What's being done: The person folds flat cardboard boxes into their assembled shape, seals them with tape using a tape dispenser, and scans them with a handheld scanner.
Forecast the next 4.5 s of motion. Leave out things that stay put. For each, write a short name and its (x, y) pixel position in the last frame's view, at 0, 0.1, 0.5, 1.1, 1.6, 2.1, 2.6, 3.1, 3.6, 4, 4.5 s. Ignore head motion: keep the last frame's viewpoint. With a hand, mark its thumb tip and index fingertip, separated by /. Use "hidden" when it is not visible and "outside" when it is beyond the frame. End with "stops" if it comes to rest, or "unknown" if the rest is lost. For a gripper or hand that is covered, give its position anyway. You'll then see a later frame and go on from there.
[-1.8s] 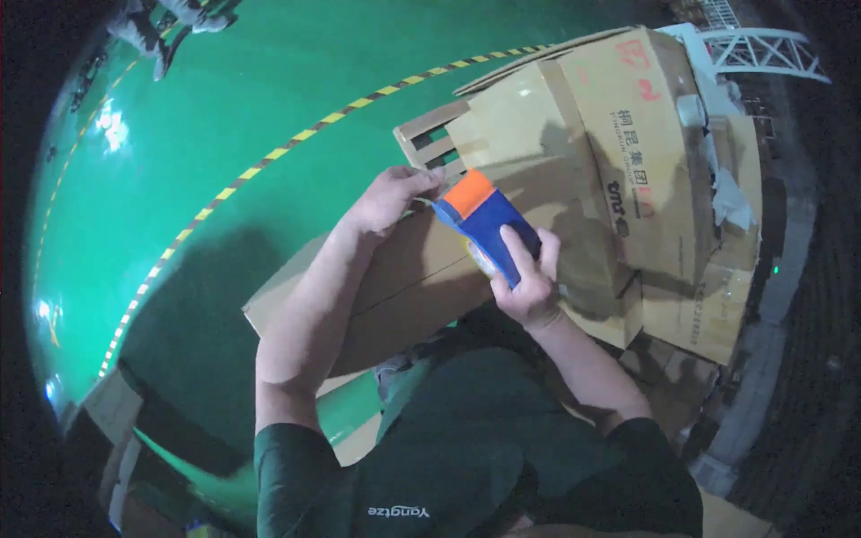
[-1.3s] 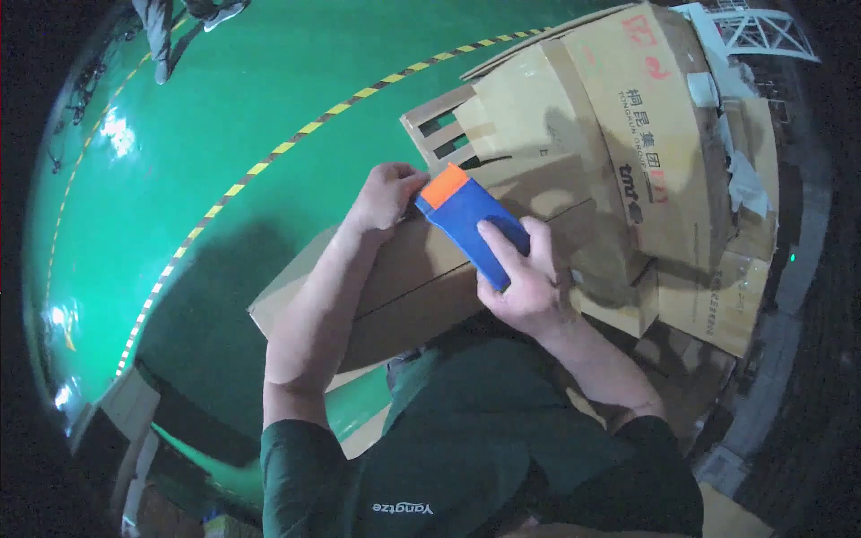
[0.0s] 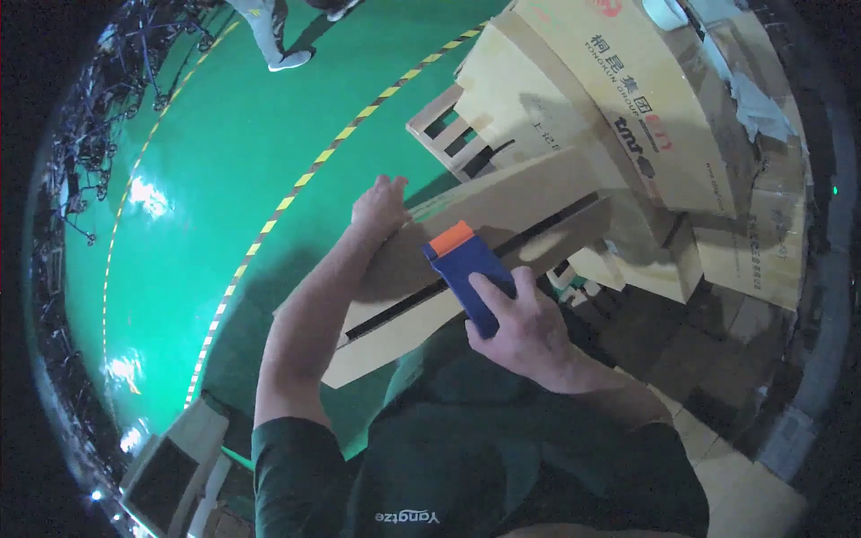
blue and orange tape dispenser: (471, 273) (472, 268) (456, 250) (455, 247) (455, 247) (455, 247) (443, 227) (461, 243) (472, 265) (504, 322) (486, 302)
long plain cardboard box: (430, 278) (429, 275) (409, 272) (340, 295) (350, 282) (408, 258) (410, 260) (421, 251) (428, 243) (448, 249) (453, 247)
left hand: (405, 208)/(407, 188) (408, 210)/(409, 190) (417, 312)/(400, 260) (430, 312)/(415, 273) (423, 298)/(405, 256) (419, 286)/(410, 251) (424, 294)/(403, 246) (426, 287)/(403, 240) stops
right hand: (473, 323)/(479, 275) (472, 321)/(479, 274) (463, 300)/(463, 259) (295, 318)/(273, 278) (276, 317)/(280, 299) (271, 326)/(256, 289) (443, 268)/(456, 229) (468, 283)/(473, 240) (472, 314)/(491, 270) (505, 359)/(519, 322) (490, 341)/(497, 304)

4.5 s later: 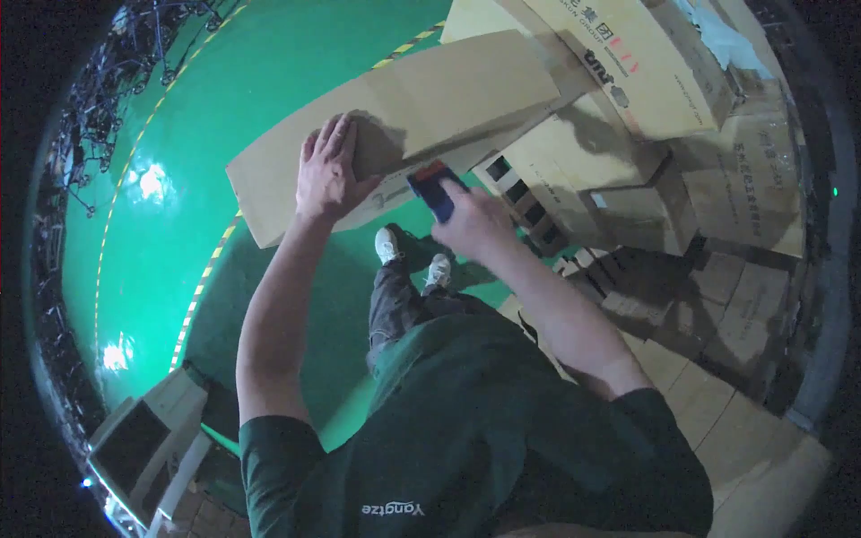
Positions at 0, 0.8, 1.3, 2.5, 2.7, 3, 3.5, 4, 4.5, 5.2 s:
blue and orange tape dispenser: (437, 190) (451, 160) (447, 184) (260, 93) (251, 133) (244, 145) (249, 180) (254, 188) (255, 186) (330, 133)
long plain cardboard box: (401, 128) (395, 116) (398, 115) (347, 162) (347, 162) (347, 162) (347, 162) (347, 162) (325, 172) (329, 145)
left hand: (378, 170)/(355, 119) (374, 167)/(354, 113) (375, 169)/(357, 113) (198, 185)/(198, 183) (181, 161)/(204, 164) (191, 165)/(204, 170) (215, 225)/(222, 221) (234, 223)/(242, 218) (237, 228)/(243, 226) (255, 212)/(245, 205)
right hand: (441, 229)/(449, 191) (433, 201)/(472, 162) (436, 203)/(462, 171) (288, 89)/(256, 58) (294, 116)/(234, 106) (283, 124)/(225, 120) (280, 172)/(232, 169) (274, 183)/(236, 179) (279, 186)/(235, 181) (367, 138)/(313, 119)

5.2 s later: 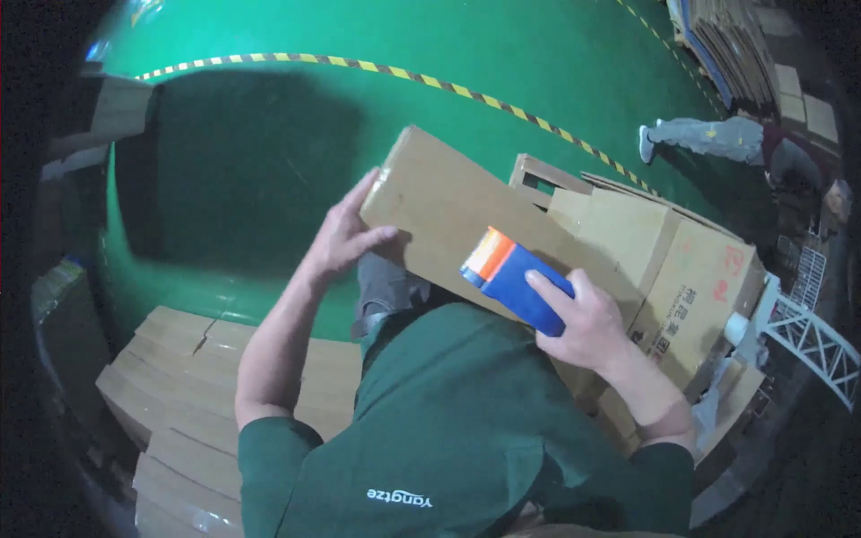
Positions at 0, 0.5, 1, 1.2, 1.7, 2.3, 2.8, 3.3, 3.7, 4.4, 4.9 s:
blue and orange tape dispenser: (517, 278) (551, 290) (548, 293) (549, 295) (620, 349) (615, 336) (578, 310) (608, 355) (601, 348) (600, 346) (591, 323)
long plain cardboard box: (491, 242) (509, 252) (500, 250) (508, 258) (550, 283) (545, 280) (509, 246) (536, 266) (549, 275) (558, 287) (568, 296)
left hand: (399, 228)/(385, 174) (408, 235)/(397, 180) (427, 174)/(423, 123) (451, 182)/(471, 139) (513, 214)/(513, 168) (572, 258)/(573, 235) (543, 223)/(546, 191) (552, 235)/(551, 197) (561, 327)/(583, 285) (561, 333)/(581, 298) (563, 334)/(581, 294)
right hand: (529, 333)/(531, 275) (563, 337)/(563, 288) (563, 337)/(562, 288) (563, 336)/(561, 289) (621, 377)/(629, 344) (619, 364)/(621, 330) (579, 344)/(583, 308) (603, 381)/(617, 351) (597, 373)/(608, 345) (596, 367)/(604, 342) (562, 324)/(563, 307)

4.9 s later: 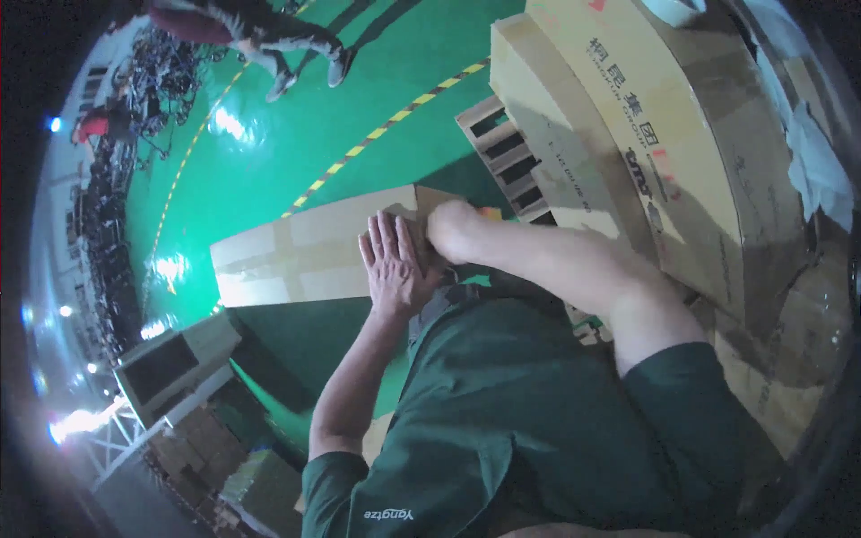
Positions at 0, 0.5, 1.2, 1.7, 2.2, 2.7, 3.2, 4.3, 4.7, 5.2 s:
blue and orange tape dispenser: (490, 215) (452, 219) (362, 256) (199, 297) (293, 156) (400, 40) (464, 149) (445, 160) (449, 156) (444, 147)
long plain cardboard box: (336, 249) (327, 253) (323, 248) (294, 236) (281, 200) (322, 164) (343, 227) (371, 204) stops
left hand: (433, 261)/(395, 219) (435, 262)/(393, 219) (226, 274)/(217, 284) (235, 303)/(240, 298) (253, 267)/(256, 262) (237, 253)/(244, 247) (239, 269)/(247, 278) (410, 93)/(411, 101) (441, 120)/(445, 125) (445, 135)/(445, 130)
right hand: (431, 252)/(421, 237) (463, 246)/(466, 203) (381, 267)/(368, 230) (217, 302)/(209, 284) (291, 173)/(296, 148) (414, 56)/(411, 45) (464, 170)/(472, 152) (469, 212)/(460, 146) (452, 211)/(459, 142) (449, 194)/(453, 136)

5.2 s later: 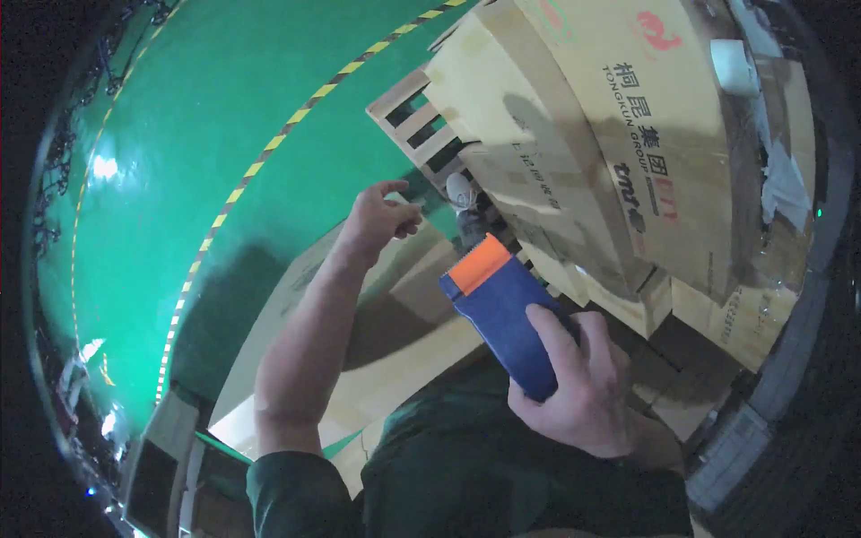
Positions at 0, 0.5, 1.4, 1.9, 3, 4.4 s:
blue and orange tape dispenser: (507, 312) (509, 318) (500, 296) (537, 367) (553, 391) (528, 361)
long plain cardboard box: (370, 339) (366, 333) (349, 381) (376, 410) (412, 410) (431, 389)
left hand: (419, 209)/(406, 191) (426, 230)/(423, 215) (467, 365)/(463, 309) (459, 354)/(454, 299) (461, 350)/(467, 308) (477, 345)/(498, 328)
right hand: (534, 378)/(534, 313) (537, 383)/(535, 322) (514, 366)/(523, 320) (543, 412)/(561, 392) (563, 430)/(583, 410) (538, 394)/(553, 372)

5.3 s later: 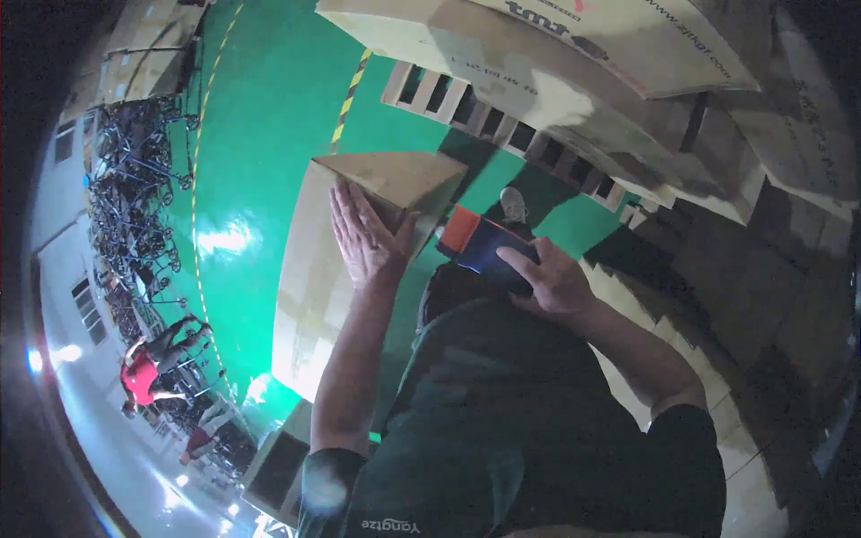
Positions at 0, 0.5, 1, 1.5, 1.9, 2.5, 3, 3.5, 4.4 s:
blue and orange tape dispenser: (487, 249) (471, 229) (577, 145) (692, 60) (727, 16) outside stops
long plain cardboard box: (336, 262) (352, 262) (350, 264) (344, 269) (345, 305) (313, 294) (349, 276) (339, 236) (363, 202)
left hand: (413, 214)/(351, 183) (416, 210)/(353, 182) (420, 210)/(354, 181) (419, 217)/(358, 186) (393, 240)/(361, 212) (353, 225)/(301, 210) (347, 182)/(354, 170) (438, 239)/(417, 216) (351, 161)/(347, 165)
right hand: (504, 294)/(502, 249) (494, 269)/(481, 228) (452, 225)/(448, 209) (725, 59)/(712, 29) (752, 16)/(753, 30) (446, 230)/(437, 225) (509, 196)/(501, 190) (508, 136)/(497, 132) (344, 153)/(342, 146)

